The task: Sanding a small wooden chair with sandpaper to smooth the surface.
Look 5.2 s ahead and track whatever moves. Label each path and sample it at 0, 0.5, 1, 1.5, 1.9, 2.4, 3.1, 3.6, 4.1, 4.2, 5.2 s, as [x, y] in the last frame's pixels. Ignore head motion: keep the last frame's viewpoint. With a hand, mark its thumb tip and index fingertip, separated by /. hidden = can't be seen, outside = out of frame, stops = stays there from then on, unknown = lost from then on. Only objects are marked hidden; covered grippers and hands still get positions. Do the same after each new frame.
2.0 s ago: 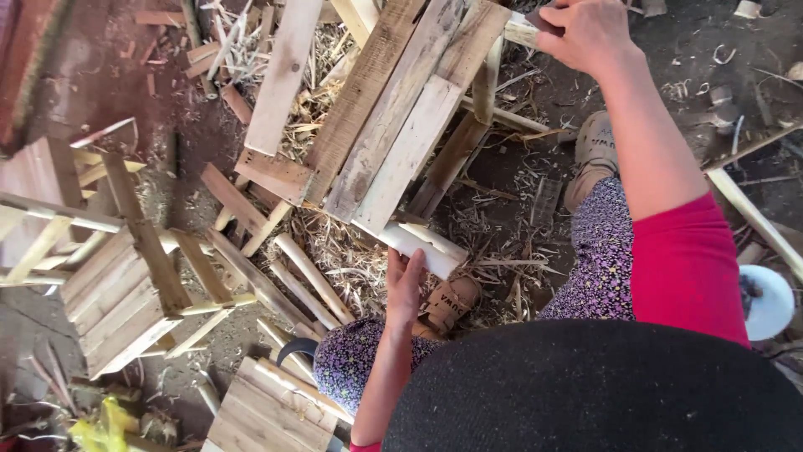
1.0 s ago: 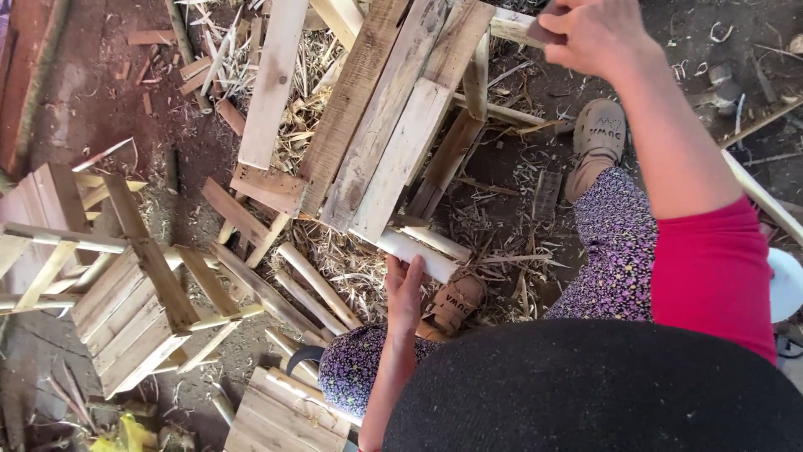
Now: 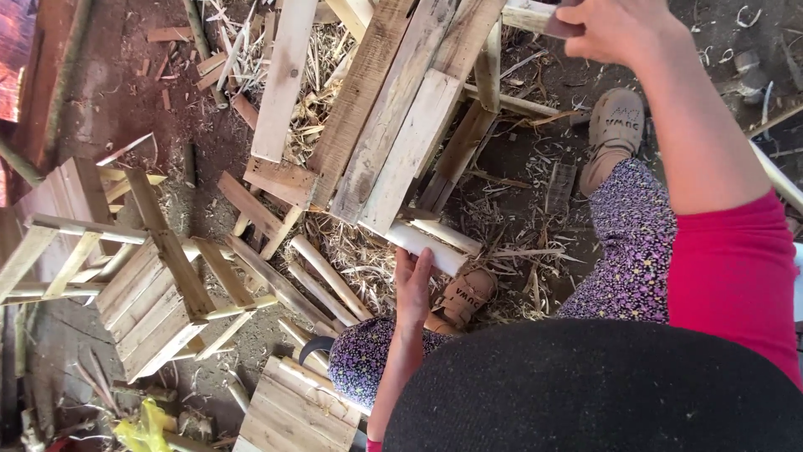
small brown piece of sandpaper: [561, 24] [527, 25] [525, 22] [539, 23] [579, 28] [550, 24] [584, 24] [556, 24] [556, 21] [556, 21] [581, 30]
right hand: [572, 43]/[566, 21] [540, 34]/[545, 21] [544, 33]/[549, 23] [553, 40]/[557, 28] [588, 47]/[579, 34] [554, 38]/[562, 24] [582, 40]/[589, 31] [578, 42]/[584, 24] unknown

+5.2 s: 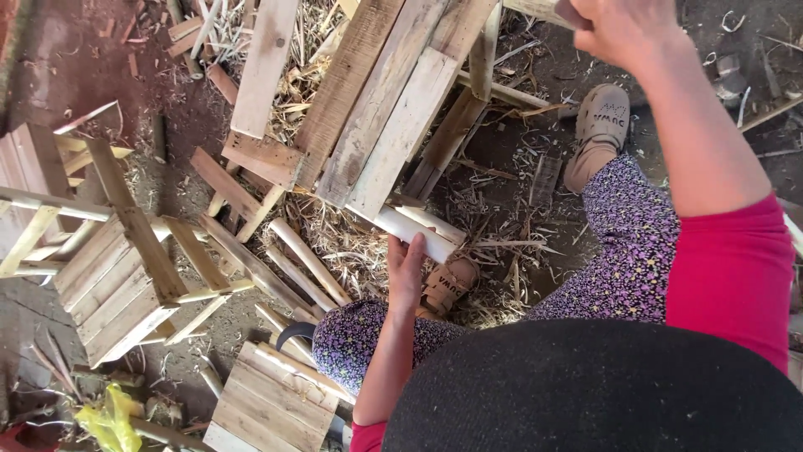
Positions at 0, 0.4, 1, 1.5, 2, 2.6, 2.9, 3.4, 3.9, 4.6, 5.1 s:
small brown piece of sandpaper: [571, 14] [529, 11] [469, 6] [476, 9] [476, 15] [478, 33] [473, 10] outside outside [500, 18] [497, 37]
left hand: [420, 238]/[416, 222] [422, 236]/[419, 220] [420, 241]/[425, 224] [427, 246]/[422, 224] [428, 254]/[420, 230] [432, 256]/[427, 234] [432, 254]/[428, 235] [433, 252]/[432, 234] [435, 254]/[435, 238] [438, 255]/[436, 234] [439, 254]/[441, 245]

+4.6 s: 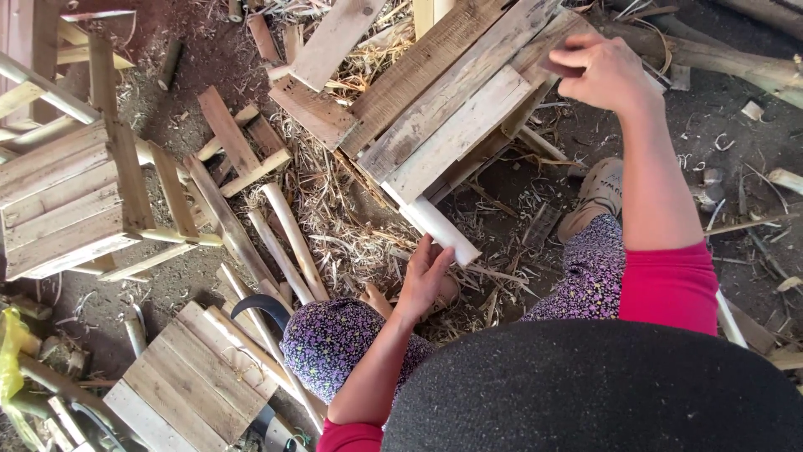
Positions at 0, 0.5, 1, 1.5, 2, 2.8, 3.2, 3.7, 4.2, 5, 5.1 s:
small brown piece of sandpaper: [560, 64] [552, 79] [548, 81] [550, 83] [551, 76] [539, 73] [531, 62] [535, 58] [466, 56] [420, 74] [442, 58]
left hand: [449, 250]/[448, 232] [449, 250]/[450, 244] [449, 251]/[450, 239] [452, 252]/[453, 243] [452, 252]/[453, 250] [451, 251]/[450, 256] [452, 251]/[452, 253] [453, 250]/[446, 252] [371, 183]/[338, 173] [349, 176]/[312, 174] [350, 175]/[312, 167]
right hand: [569, 81]/[558, 45] [566, 100]/[550, 66] [561, 100]/[546, 70] [560, 103]/[545, 74] [560, 92]/[551, 65] [547, 85]/[535, 57] [540, 74]/[529, 47] [545, 75]/[537, 51] [478, 61]/[471, 57] [418, 87]/[418, 76] [432, 69]/[434, 60]

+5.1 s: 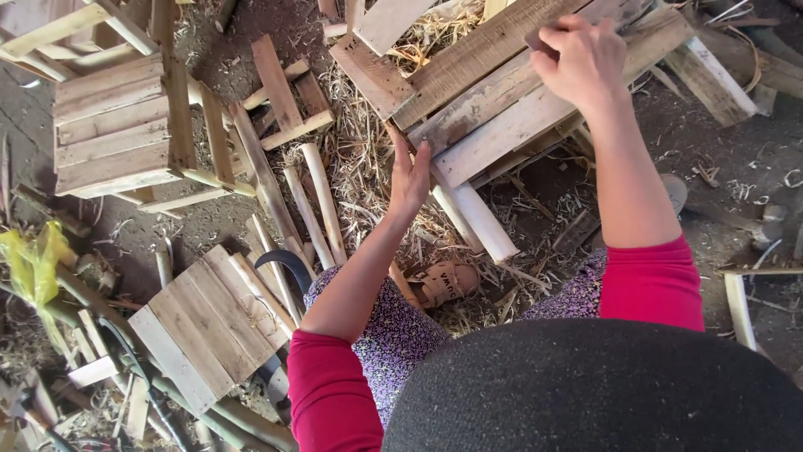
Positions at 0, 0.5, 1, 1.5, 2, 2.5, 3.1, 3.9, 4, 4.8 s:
small brown piece of sandpaper: [540, 40] [533, 38] [483, 67] [448, 93] [442, 98] [448, 96] [434, 92] [430, 116] [417, 113] [504, 84]
left hand: [422, 142]/[384, 129] [428, 146]/[390, 123] [427, 146]/[390, 122] [429, 145]/[391, 121] [430, 145]/[391, 122] [433, 144]/[394, 119] [437, 144]/[396, 119] [441, 147]/[400, 120] [445, 147]/[405, 116] [450, 152]/[408, 121]
right hand: [527, 50]/[531, 41] [526, 51]/[531, 32] [477, 75]/[477, 58] [455, 87]/[453, 74] [441, 103]/[444, 89] [440, 101]/[441, 84] [439, 104]/[442, 86] [436, 122]/[453, 114] [432, 122]/[447, 116] [502, 88]/[506, 74]

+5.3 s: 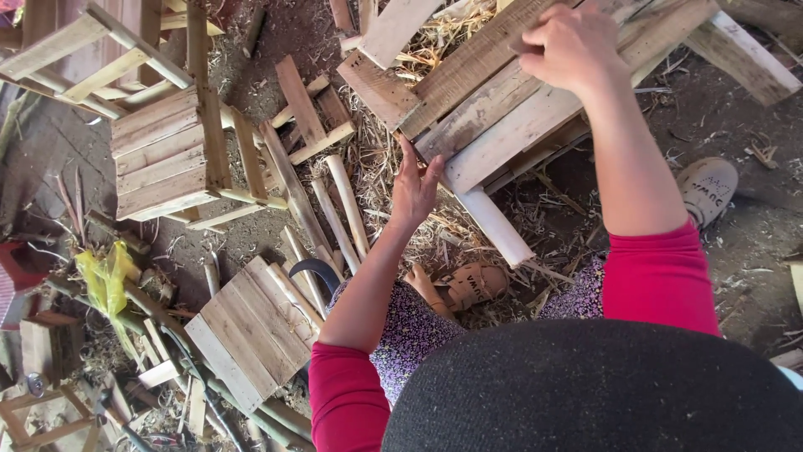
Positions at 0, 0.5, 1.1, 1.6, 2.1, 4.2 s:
small brown piece of sandpaper: [523, 41] [524, 18] [530, 12] [545, 16] [541, 43] [517, 43]
left hand: [439, 156]/[399, 131] [440, 156]/[400, 130] [439, 154]/[399, 130] [439, 156]/[403, 132] [536, 104]/[514, 50] [487, 66]/[518, 32]
right hand: [520, 62]/[526, 42] [524, 28]/[530, 16] [527, 21]/[536, 1] [532, 14]/outside outside [665, 16]/[676, 1]

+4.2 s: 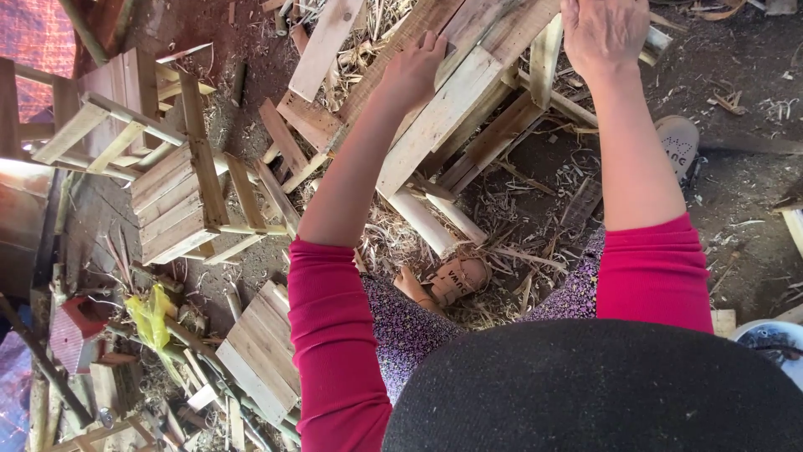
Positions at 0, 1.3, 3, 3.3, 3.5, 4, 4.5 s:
small brown piece of sandpaper: [442, 46] [455, 40] hidden [486, 6] [488, 3] outside outside
left hand: [418, 74]/[441, 35] [434, 68]/[453, 34] [467, 25]/outside [474, 34]/[487, 4] [480, 21]/outside [476, 28]/[495, 0] [477, 23]/outside

